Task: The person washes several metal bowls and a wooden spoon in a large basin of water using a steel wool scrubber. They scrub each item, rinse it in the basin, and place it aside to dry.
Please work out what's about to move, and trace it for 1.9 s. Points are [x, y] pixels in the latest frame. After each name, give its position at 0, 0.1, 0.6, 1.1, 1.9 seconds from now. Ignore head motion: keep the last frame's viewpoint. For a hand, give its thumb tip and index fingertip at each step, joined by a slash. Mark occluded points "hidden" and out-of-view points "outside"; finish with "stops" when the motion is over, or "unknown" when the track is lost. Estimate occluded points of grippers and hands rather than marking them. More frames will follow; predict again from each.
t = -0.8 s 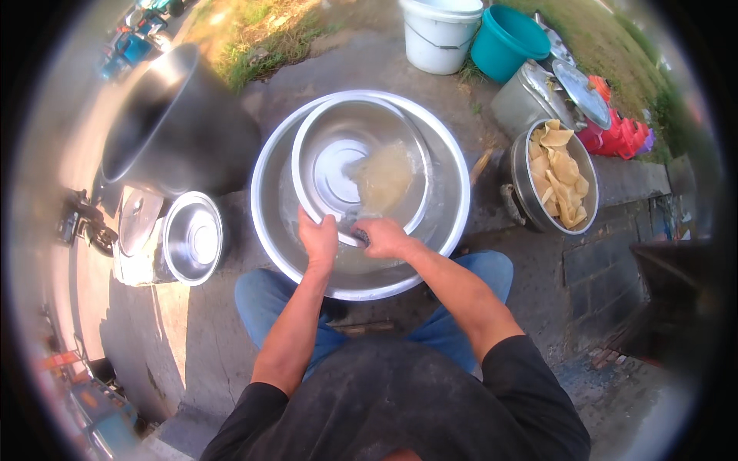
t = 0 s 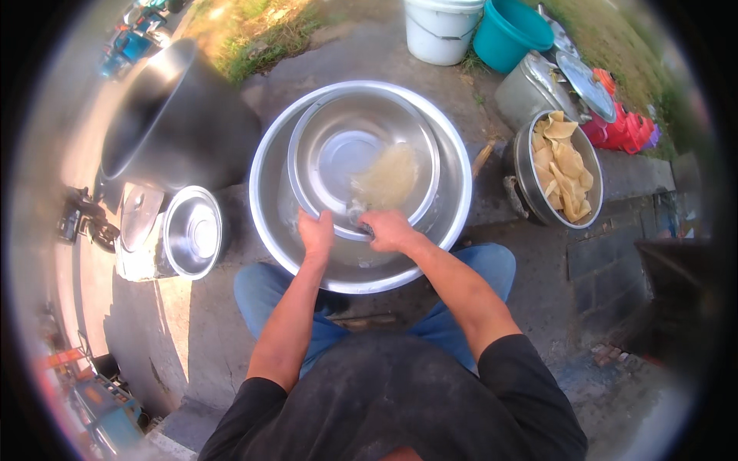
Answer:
medium stainless steel bowl: [363, 166] [362, 169] [368, 182] [369, 195] [339, 179]
steel wool scrubber: [361, 221] [381, 212] [401, 215] [426, 211] [389, 224]
left hand: [319, 208]/[306, 194] [309, 204]/[299, 192] [309, 207]/[298, 203] [304, 205]/[299, 188] [296, 195]/[296, 175]
right hand: [379, 240]/[372, 226] [394, 237]/[386, 223] [412, 245]/[400, 236] [427, 227]/[420, 211] [393, 242]/[390, 223]

